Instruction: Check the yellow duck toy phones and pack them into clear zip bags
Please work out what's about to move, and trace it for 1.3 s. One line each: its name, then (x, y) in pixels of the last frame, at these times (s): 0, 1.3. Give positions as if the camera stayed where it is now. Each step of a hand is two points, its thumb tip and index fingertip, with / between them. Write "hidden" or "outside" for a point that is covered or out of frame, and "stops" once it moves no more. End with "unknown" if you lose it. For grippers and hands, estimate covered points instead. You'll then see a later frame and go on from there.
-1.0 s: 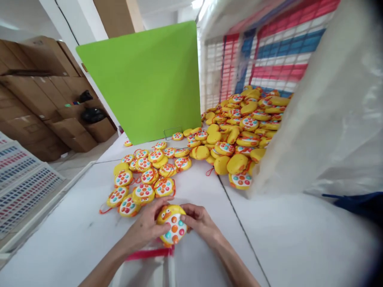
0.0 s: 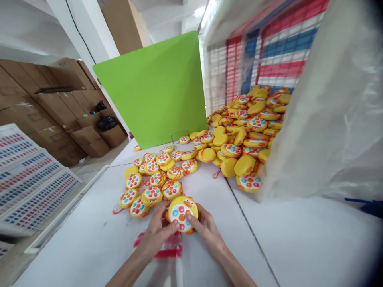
yellow duck toy phone: (183, 214) (150, 195)
right hand: (188, 213)/(185, 209) (178, 226)/(178, 224)

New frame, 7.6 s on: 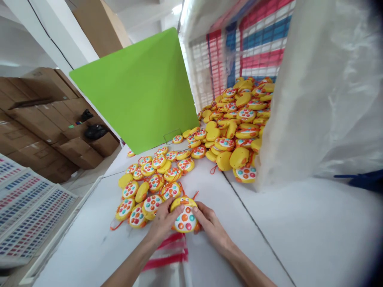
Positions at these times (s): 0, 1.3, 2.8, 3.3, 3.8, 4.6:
yellow duck toy phone: (184, 215) (185, 222) (148, 174) stops
yellow duck toy phone: (183, 154) (183, 154) (184, 191) (193, 204) (187, 213) (194, 216)
left hand: (183, 203)/(182, 200) (176, 217)/(174, 204) (177, 183)/(179, 183) (186, 205)/(188, 197) (188, 217)/(180, 201) (191, 229)/(187, 202)
right hand: (192, 207)/(187, 209) (186, 215)/(186, 214) (201, 178)/(195, 188) (186, 212)/(188, 198) (193, 207)/(187, 202) (188, 216)/(191, 200)

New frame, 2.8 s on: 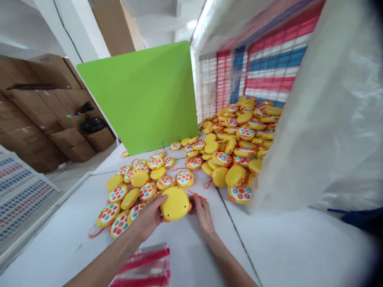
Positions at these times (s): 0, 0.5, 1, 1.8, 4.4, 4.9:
yellow duck toy phone: (175, 203) (182, 220) (175, 230) (182, 234) hidden hidden
yellow duck toy phone: hidden hidden hidden hidden (184, 169) (185, 203)
left hand: (169, 196)/(171, 195) (176, 222)/(179, 212) (175, 235)/(170, 214) (177, 249)/(177, 217) (180, 158)/(180, 159) (178, 193)/(179, 199)
right hand: (195, 193)/(187, 202) (175, 229)/(179, 212) (182, 224)/(177, 217) (176, 234)/(181, 215) (184, 213)/(183, 207) (192, 207)/(191, 198)

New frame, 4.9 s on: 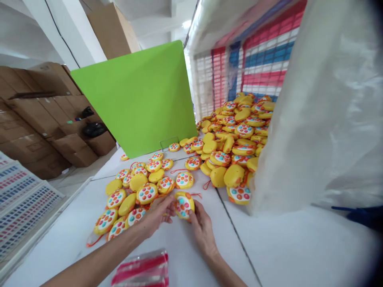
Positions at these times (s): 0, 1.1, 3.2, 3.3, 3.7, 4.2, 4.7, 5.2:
yellow duck toy phone: (183, 205) (176, 220) (151, 175) stops
yellow duck toy phone: (193, 163) (193, 163) (185, 161) (180, 164) (172, 215) (177, 217) (178, 218) (176, 222)
left hand: (174, 196)/(176, 202) (175, 228)/(170, 208) (185, 156)/(184, 157) (181, 160)/(179, 160) (174, 210)/(176, 202) (175, 208)/(177, 204) (177, 227)/(174, 202) (173, 230)/(173, 206)
right hand: (189, 209)/(188, 200) (181, 217)/(180, 209) unknown

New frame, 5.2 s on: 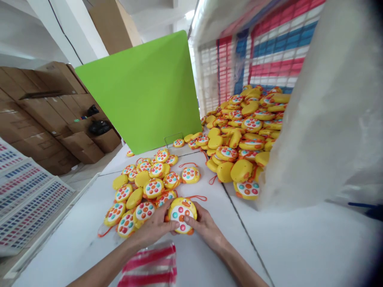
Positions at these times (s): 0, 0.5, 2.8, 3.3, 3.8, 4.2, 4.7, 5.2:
yellow duck toy phone: (182, 215) (182, 216) (138, 179) stops
yellow duck toy phone: hidden hidden (189, 134) (175, 214) (159, 275) (148, 262) (146, 266) (148, 266)
left hand: (180, 223)/(180, 200) (177, 218)/(177, 201) (191, 131)/(189, 132) (165, 205)/(170, 203) (151, 280)/(159, 254) (136, 264)/(149, 250) outside/(155, 250) (146, 259)/(156, 247)

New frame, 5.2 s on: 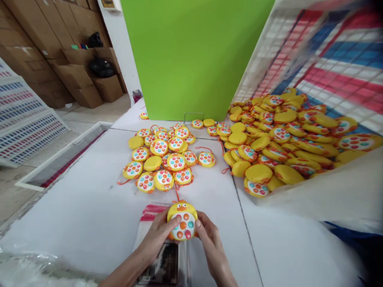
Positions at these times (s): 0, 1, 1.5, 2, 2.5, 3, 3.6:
yellow duck toy phone: (183, 222) (175, 143) stops
yellow duck toy phone: hidden hidden (222, 123) (189, 168) (178, 215) (181, 222) (177, 223)
left hand: (181, 217)/(181, 208) (165, 163)/(159, 158) unknown
right hand: (194, 220)/(188, 215) (214, 160)/(213, 154) (220, 133)/(219, 126) (189, 175)/(191, 156) (202, 211)/(199, 203) (190, 215)/(186, 214) (188, 222)/(183, 217)

